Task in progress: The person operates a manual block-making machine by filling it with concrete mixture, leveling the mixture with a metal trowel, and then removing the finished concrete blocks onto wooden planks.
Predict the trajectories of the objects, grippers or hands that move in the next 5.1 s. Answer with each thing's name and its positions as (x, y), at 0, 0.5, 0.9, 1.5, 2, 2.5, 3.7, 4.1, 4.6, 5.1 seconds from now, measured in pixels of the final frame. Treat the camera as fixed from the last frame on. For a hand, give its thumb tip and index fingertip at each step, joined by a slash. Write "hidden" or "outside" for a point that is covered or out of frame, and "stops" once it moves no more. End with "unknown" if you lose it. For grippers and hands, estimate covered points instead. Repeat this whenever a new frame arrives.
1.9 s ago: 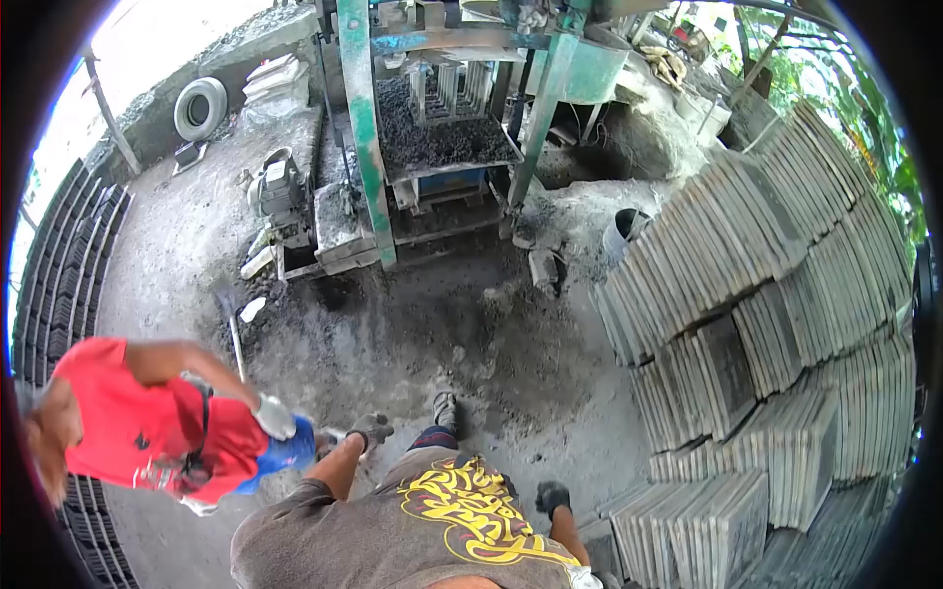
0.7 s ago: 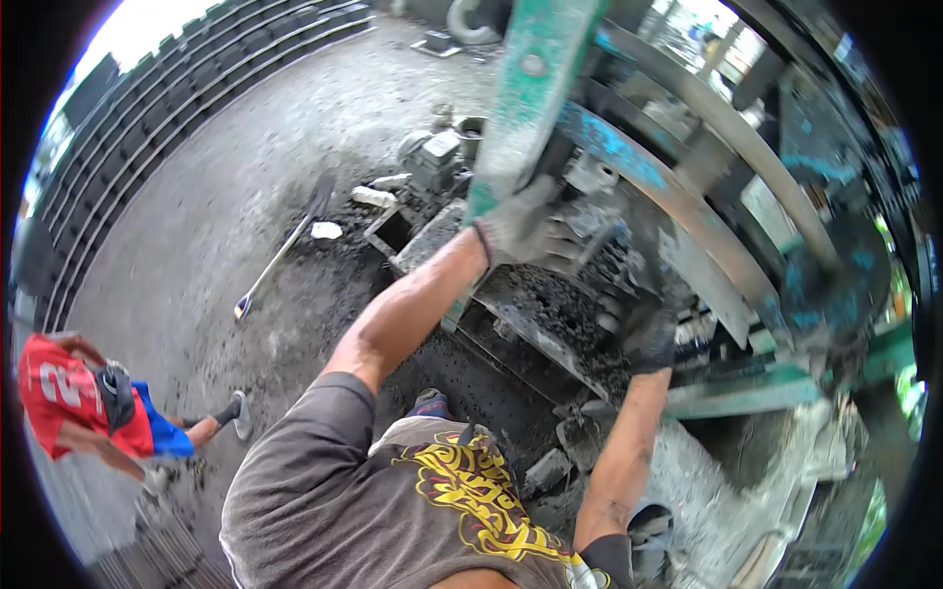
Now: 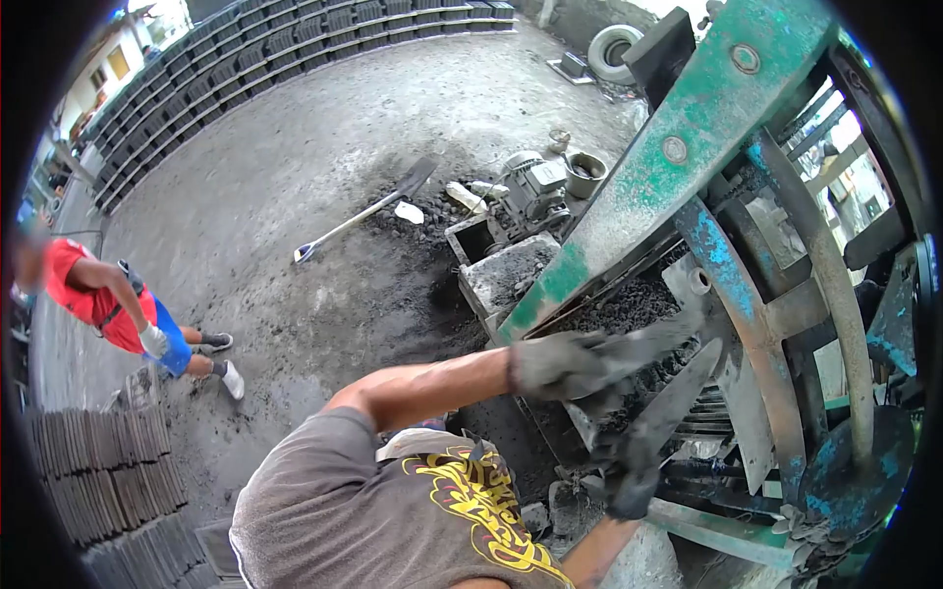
dark metal trowel blade: (637, 352) (504, 448) (553, 444) (524, 393) (487, 334) (516, 373) (556, 404) (551, 380) (534, 398) (562, 474)
cement-coated pointed metal trowel: (670, 405) (520, 477) (597, 420) (545, 362) (546, 384) (558, 390) (634, 378) (559, 437) (581, 470) (572, 441)
left hand: (606, 378)/(621, 365) (516, 474)/(523, 467) (512, 476)/(534, 448) (472, 394)/(493, 381) (442, 352)/(458, 332) (479, 376)/(488, 364) (565, 421)/(564, 421) (562, 388)/(570, 376) (538, 393)/(549, 382) (535, 470)/(541, 458)
right hand: (641, 438)/(630, 421) (531, 467)/(532, 453) (584, 452)/(608, 447) (544, 395)/(575, 389) (536, 417)/(568, 407) (553, 418)/(571, 400) (610, 414)/(618, 403) (544, 467)/(569, 450) (567, 493)/(597, 483) (576, 479)/(611, 464)

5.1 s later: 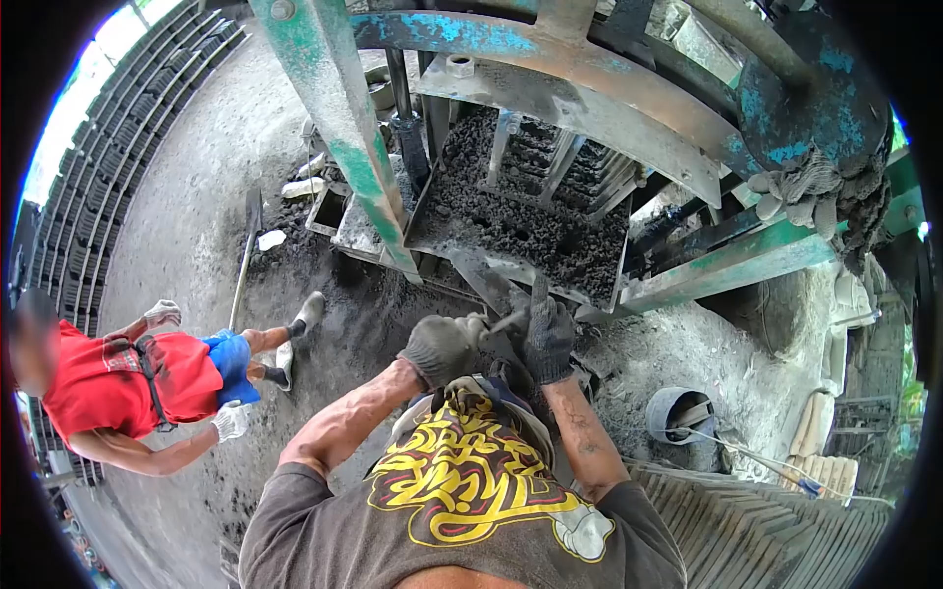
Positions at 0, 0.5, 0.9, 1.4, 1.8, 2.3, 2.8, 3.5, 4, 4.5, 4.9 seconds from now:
dark metal trowel blade: (504, 322) (426, 288) (424, 295) (298, 338) (361, 297) (425, 303) (350, 350) (303, 363) (299, 373) (313, 321) (313, 310)
cement-coated pointed metal trowel: (489, 287) (512, 283) (461, 284) (336, 352) (365, 324) (440, 332) (437, 281) (416, 262) (463, 238) (450, 259) (413, 254)
left hand: (474, 338)/(471, 325) (423, 308)/(422, 297) (426, 294)/(431, 293) (322, 341)/(325, 332) (339, 327)/(370, 302) (431, 316)/(447, 315) (357, 337)/(363, 341) (296, 331)/(306, 340) (292, 346)/(299, 351) (322, 333)/(323, 337) (320, 332)/(318, 329)
right hand: (529, 317)/(541, 278) (535, 312)/(550, 276) (475, 311)/(467, 310) (375, 375)/(362, 367) (383, 354)/(379, 338) (451, 345)/(446, 320) (439, 291)/(449, 276) (418, 264)/(423, 252) (460, 238)/(471, 236) (450, 262)/(461, 259) (418, 253)/(430, 250)

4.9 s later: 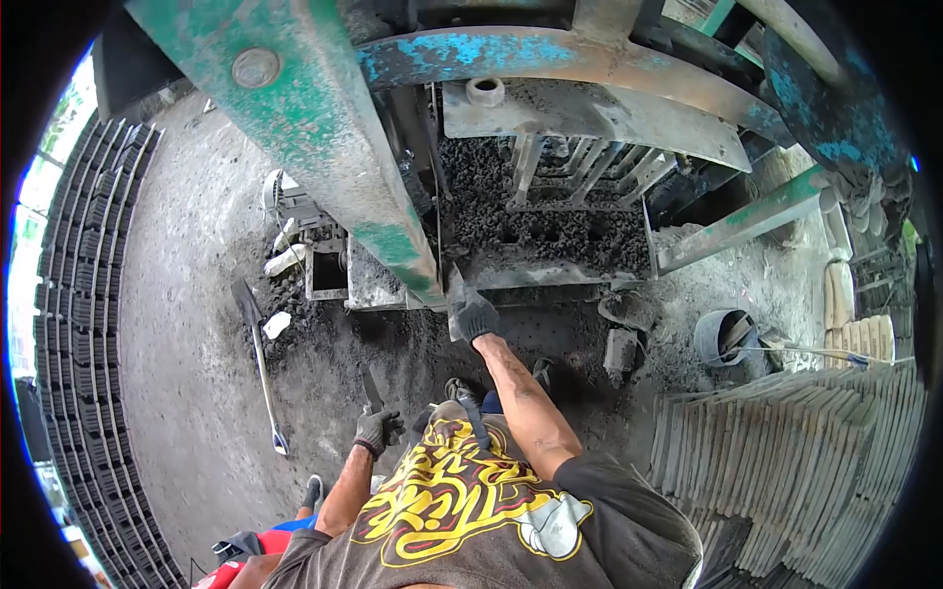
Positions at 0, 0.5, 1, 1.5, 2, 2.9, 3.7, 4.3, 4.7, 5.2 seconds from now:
dark metal trowel blade: (371, 392) (379, 400) (383, 416) (399, 395) (414, 393) (393, 388) (592, 341) (589, 361) (547, 353) (457, 395)
cement-coated pointed metal trowel: (457, 299) (471, 303) (502, 303) (601, 296) (628, 291) (604, 351) (584, 334) (605, 332) (600, 318) (573, 223)
left hand: (390, 410)/(384, 408) (399, 421)/(393, 417) (394, 442)/(390, 433) (406, 428)/(401, 409) (432, 421)/(420, 408) (396, 422)/(394, 404) (573, 372)/(574, 372) (608, 388)/(608, 380) (568, 391)/(565, 370) (477, 420)/(492, 403)
right hand: (463, 297)/(471, 288) (467, 299)/(471, 280) (495, 301)/(506, 279) (601, 282)/(596, 290) (630, 270)/(620, 276) (606, 356)/(610, 352) (595, 377)/(598, 357) (603, 355)/(592, 350) (605, 335)/(586, 343) (558, 236)/(570, 208)

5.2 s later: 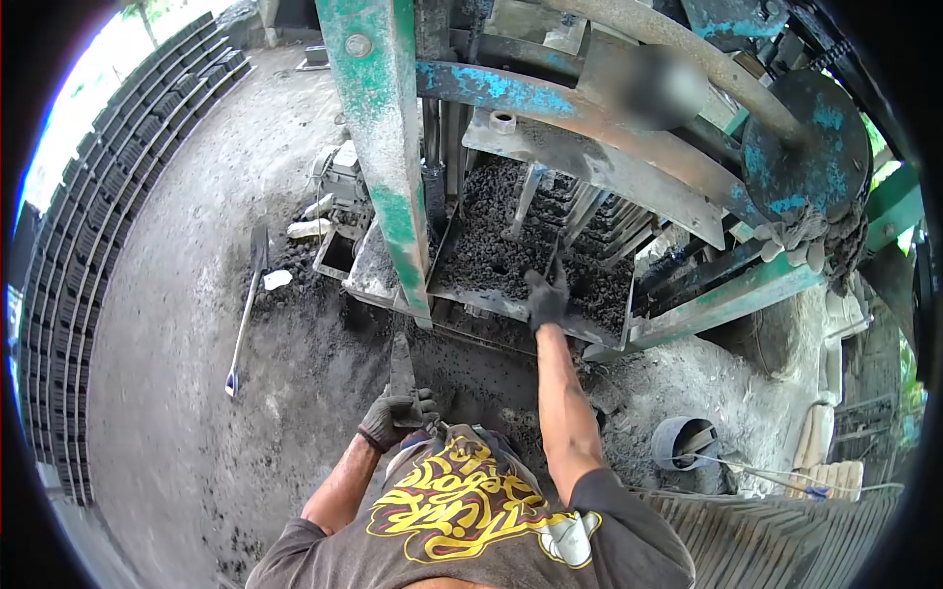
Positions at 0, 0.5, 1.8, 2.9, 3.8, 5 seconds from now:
dark metal trowel blade: (401, 371) (385, 356) (460, 330) (458, 343) (512, 330) (465, 336)
cement-coated pointed metal trowel: (553, 262) (550, 241) (582, 265) (587, 222) (628, 259) hidden
left hand: (408, 399)/(428, 394) (410, 391)/(415, 376) (457, 371)/(457, 352) (462, 380)/(457, 364) (508, 362)/(508, 349) (468, 372)/(468, 367)
right hand: (535, 268)/(554, 249) (530, 235)/(537, 224) (573, 269)/(585, 255) (587, 203)/(577, 207) (643, 255)/(627, 256) (613, 263)/(604, 257)

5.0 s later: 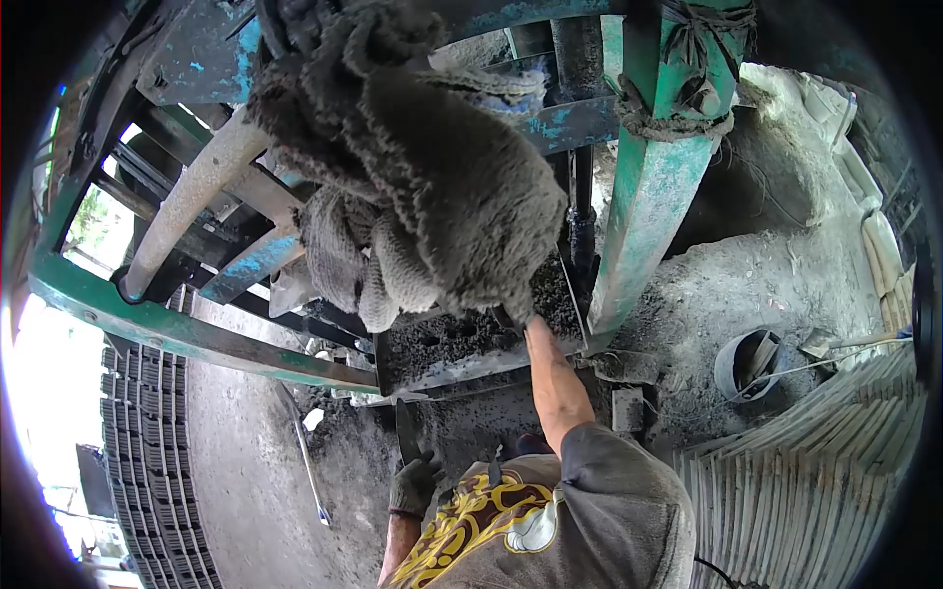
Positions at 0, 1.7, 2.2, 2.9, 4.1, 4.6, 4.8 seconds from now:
dark metal trowel blade: (405, 431) (343, 446) (411, 403) (400, 415) (375, 427) (383, 413) (386, 409)
cement-coated pointed metal trowel: hidden (531, 336) (407, 373) (499, 374) (545, 347) (576, 360) (570, 333)
left hand: (418, 461)/(426, 452) (351, 474)/(351, 462) (387, 430)/(390, 412) (402, 441)/(414, 427) (378, 455)/(387, 439) (384, 444)/(394, 430) (387, 442)/(395, 427)
right hand: (524, 270)/(514, 268) (514, 336)/(513, 326) (428, 411)/(430, 398) (520, 380)/(522, 368) (550, 358)/(555, 344) (578, 364)/(578, 356) (575, 335)/(572, 329)

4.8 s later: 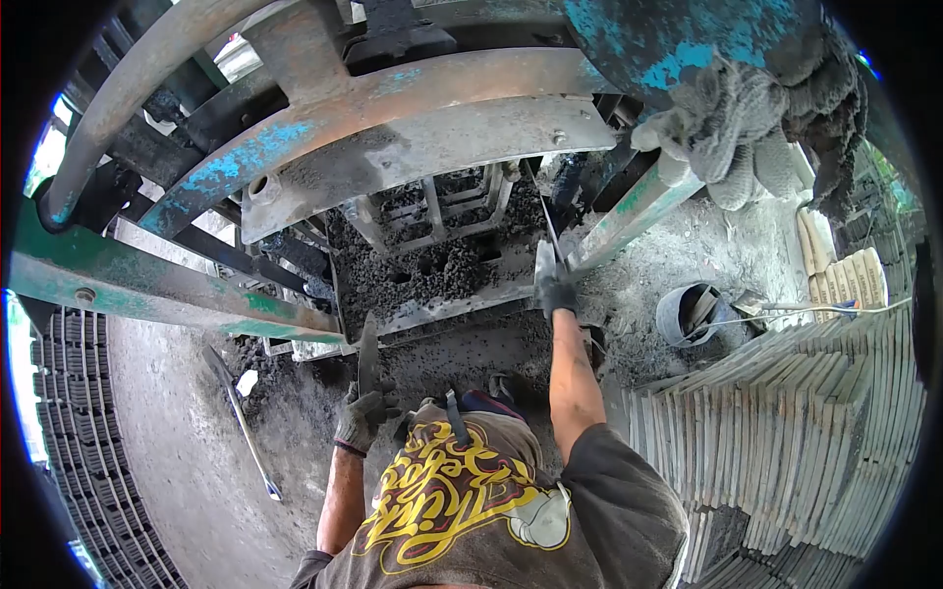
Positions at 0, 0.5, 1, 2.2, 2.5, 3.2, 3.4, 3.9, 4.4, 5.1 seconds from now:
dark metal trowel blade: (368, 356) (370, 366) (370, 364) (352, 360) (332, 376) (348, 375) (397, 355) (366, 275) (342, 234) hidden
cement-coated pointed metal trowel: (544, 271) (543, 295) (517, 261) (440, 333) (501, 319) (452, 343) (428, 332) (494, 319) (476, 346) (480, 366)
left hand: (377, 396)/(379, 377) (380, 398)/(383, 381) (382, 402)/(382, 382) (358, 396)/(361, 377) (342, 411)/(346, 394) (351, 406)/(355, 402) (398, 376)/(391, 355) (373, 310)/(386, 310) (355, 248)/(358, 253) (352, 221)/(354, 221)
right hand: (550, 273)/(544, 268) (547, 300)/(549, 287) (532, 270)/(531, 263) (443, 310)/(447, 309) (481, 310)/(493, 311) (456, 347)/(458, 340) (440, 354)/(443, 338) (503, 333)/(505, 319) (492, 360)/(491, 345) (496, 381)/(501, 367)

